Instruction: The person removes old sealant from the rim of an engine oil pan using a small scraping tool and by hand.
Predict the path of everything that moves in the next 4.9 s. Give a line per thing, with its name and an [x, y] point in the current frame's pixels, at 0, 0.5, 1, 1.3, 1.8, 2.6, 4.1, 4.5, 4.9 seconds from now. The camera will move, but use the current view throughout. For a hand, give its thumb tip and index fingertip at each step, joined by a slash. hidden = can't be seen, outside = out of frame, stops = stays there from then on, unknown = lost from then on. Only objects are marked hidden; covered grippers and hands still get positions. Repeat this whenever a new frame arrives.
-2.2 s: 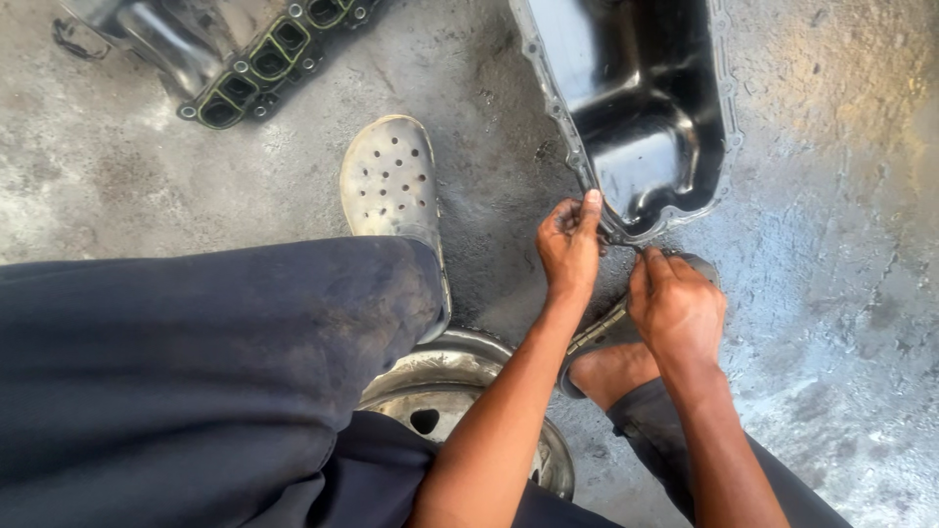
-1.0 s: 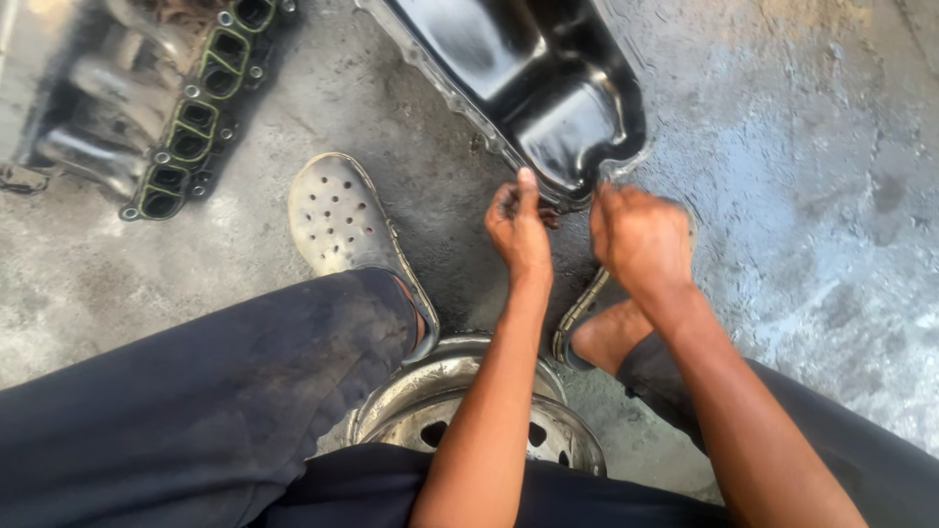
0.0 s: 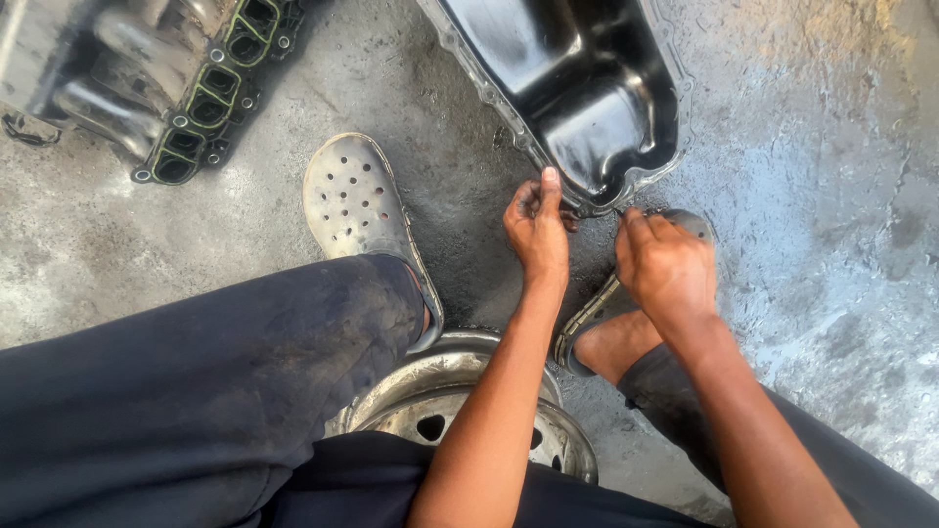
black metal engine oil pan: [565, 66] [570, 60] [566, 65] [569, 70] [573, 68] [567, 74] [583, 76] stops
small metal scraper blade: [621, 213] [604, 213] [598, 218] [597, 217] [605, 214] [626, 223] [594, 212] [609, 212] [629, 205]
left hand: [550, 169]/[562, 191] [550, 169]/[561, 189] [553, 171]/[564, 194] [551, 172]/[561, 193] [552, 172]/[562, 196] [591, 214]/[576, 204] [564, 196]/[569, 204] [564, 194]/[568, 203] [589, 205]/[576, 204]
right hand: [633, 212]/[640, 213] [606, 221]/[613, 214] [608, 223]/[615, 218] [597, 224]/[605, 216] [607, 220]/[616, 214] [632, 221]/[635, 212] [617, 225]/[603, 214] [619, 217]/[614, 214] [635, 212]/[638, 206]

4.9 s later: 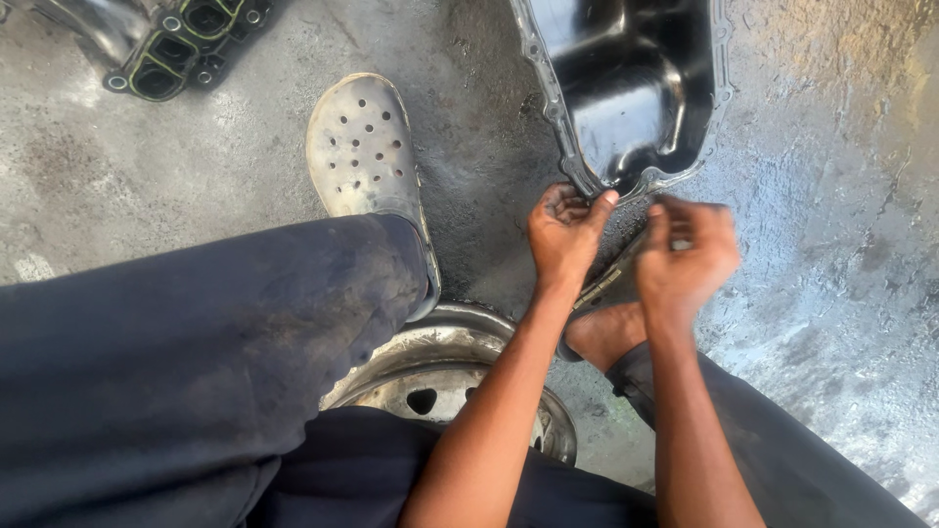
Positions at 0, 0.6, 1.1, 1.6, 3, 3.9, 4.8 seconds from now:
small metal scraper blade: [651, 201] [662, 210] [665, 203] [639, 202] [652, 175] [646, 184] [639, 185]
left hand: [608, 195]/[594, 193] [607, 199]/[594, 186] [597, 214]/[590, 202] [580, 190]/[576, 185] [585, 193]/[582, 185] stops
right hand: [656, 209]/[661, 204] [661, 215]/[670, 210] [666, 214]/[674, 209] [641, 209]/[649, 202] [668, 189]/[660, 177] [665, 206]/[655, 193] [668, 201]/[654, 190]

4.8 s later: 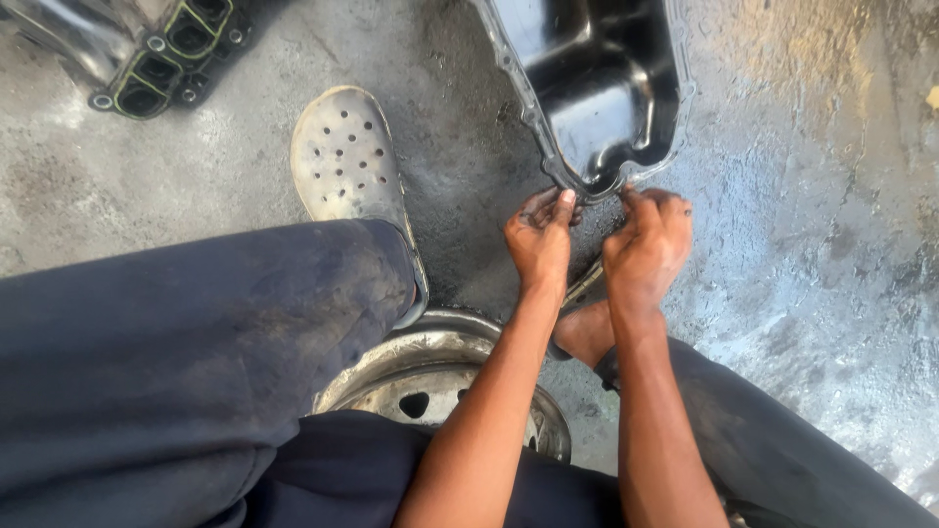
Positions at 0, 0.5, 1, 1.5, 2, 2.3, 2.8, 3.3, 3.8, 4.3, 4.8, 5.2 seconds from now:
black metal engine oil pan: [585, 59] [592, 58] [592, 59] [605, 62] [590, 64] [592, 59] [590, 64] [584, 51] [593, 11] outside outside outside
small metal scraper blade: [624, 185] [634, 182] [619, 199] [637, 198] [608, 198] [619, 194] [624, 198] [638, 201] [611, 212] [599, 218] [598, 202] [591, 199]
left hand: [573, 194]/[571, 187] [573, 193]/[571, 186] [582, 197]/[584, 190] [594, 194]/[593, 191] [593, 193]/[590, 190] [589, 196]/[588, 193] [589, 194]/[589, 193] [591, 194]/[580, 196] [611, 182]/[620, 175] [629, 184]/[633, 180] [645, 151]/[637, 137] [641, 195]/[640, 166]
right hand: [652, 199]/[638, 189] [643, 204]/[633, 194] [634, 217]/[632, 199] [647, 214]/[645, 195] [627, 217]/[633, 194] [640, 207]/[639, 190] [636, 207]/[634, 197] [645, 207]/[645, 197] [630, 201]/[630, 185] [609, 205]/[611, 179] [613, 187]/[612, 176] [608, 187]/[610, 176]

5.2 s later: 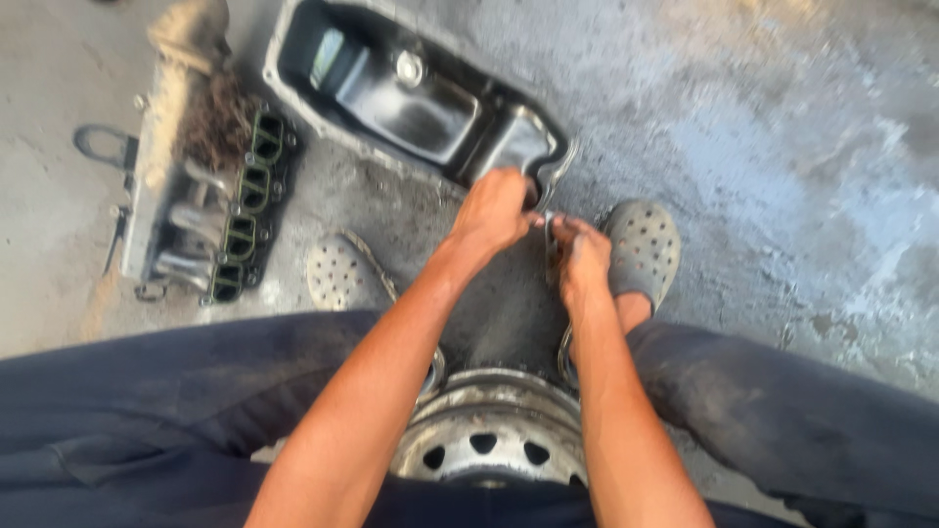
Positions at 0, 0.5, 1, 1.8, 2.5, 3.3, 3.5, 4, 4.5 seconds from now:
black metal engine oil pan: [418, 103] [423, 107] [410, 106] [394, 101] [385, 126] [410, 110] [397, 129] [398, 106] [401, 104]
small metal scraper blade: [550, 241] [552, 240] [552, 231] [543, 212] [543, 232] [614, 153] [554, 208] [533, 187] [534, 184]
left hand: [540, 221]/[528, 200] [537, 222]/[530, 214] [529, 227]/[521, 209] [533, 205]/[512, 193] [472, 138]/[468, 131] [351, 176]/[341, 130] [357, 190]/[345, 153] [353, 176]/[355, 153] [353, 175]/[356, 151]
right hand: [556, 224]/[557, 215] [558, 226]/[555, 217] [560, 213]/[560, 205] [551, 210]/[545, 194] [553, 210]/[550, 215] [597, 158]/[605, 142] [554, 200]/[566, 187] [525, 190]/[535, 193] [527, 184]/[534, 183]

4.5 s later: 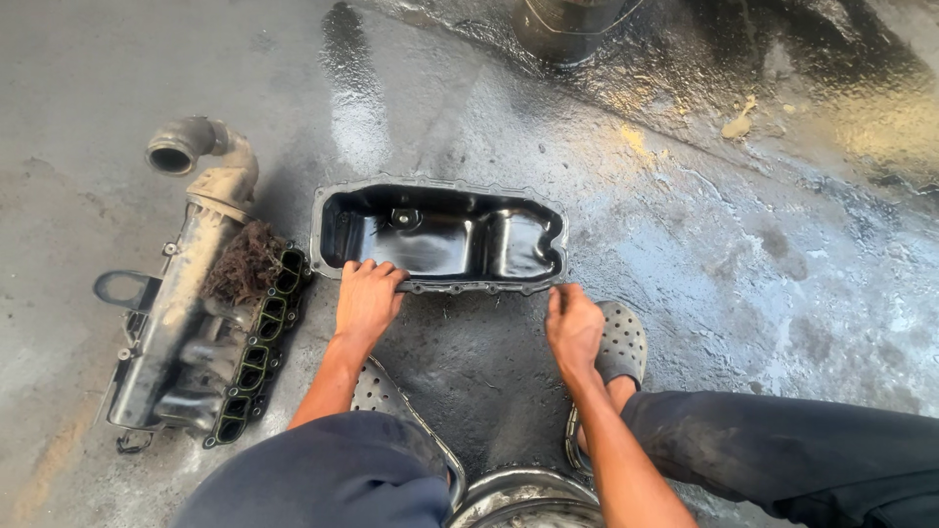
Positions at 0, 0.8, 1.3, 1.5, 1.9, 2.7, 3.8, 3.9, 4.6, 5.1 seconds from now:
small metal scraper blade: [553, 289] [547, 291] [553, 287] [538, 291] [561, 284] [548, 285] [541, 285] [535, 282] [556, 277] [505, 281]
right hand: [549, 288]/[551, 288] [546, 292]/[549, 289] [551, 290]/[552, 286] [548, 290]/[548, 286] [549, 287]/[551, 286] [564, 289]/[561, 285] [554, 287]/[556, 278] [549, 283]/[551, 274] [537, 286]/[538, 282] [531, 285]/[528, 287]

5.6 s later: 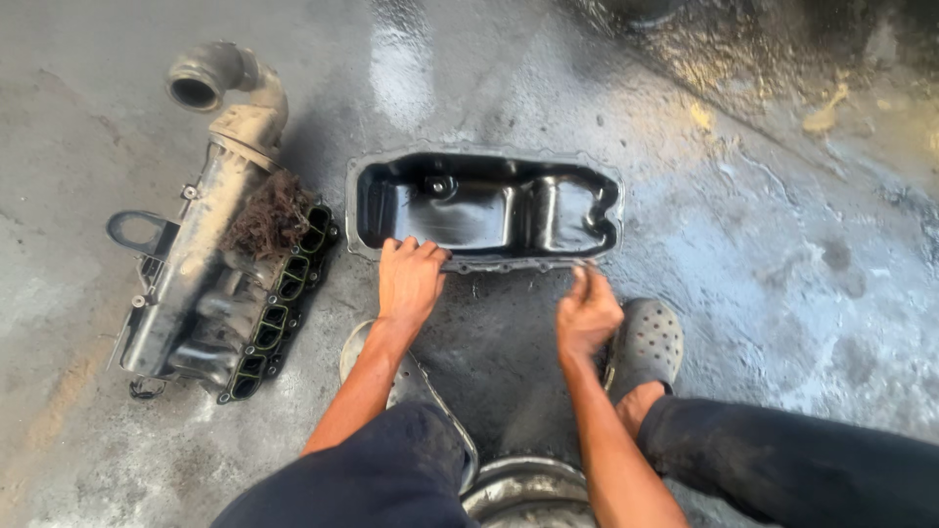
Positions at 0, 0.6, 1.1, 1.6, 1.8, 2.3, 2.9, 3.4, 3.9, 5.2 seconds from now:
small metal scraper blade: [578, 265] [554, 266] [547, 269] [521, 264] [548, 266] [570, 271] [571, 264] [561, 264] [550, 262] hidden
strip of old sealant: hidden hidden hidden hidden hidden [544, 263] [532, 258] [510, 325] [542, 368] hidden
left hand: [441, 272]/[443, 254] [440, 274]/[444, 255] [440, 275]/[444, 256] [441, 273]/[444, 255] [447, 278]/[445, 255] [529, 279]/[523, 254] [514, 254]/[514, 241] [491, 326]/[506, 314] [380, 235]/[343, 217] [394, 272]/[388, 278]
right hand: [557, 272]/[557, 265] [550, 272]/[555, 266] [548, 273]/[557, 269] [529, 269]/[530, 267] [545, 266]/[546, 261] [572, 273]/[571, 270] [574, 270]/[574, 267] [566, 271]/[566, 262] [554, 271]/[551, 260] [520, 288]/[515, 278]

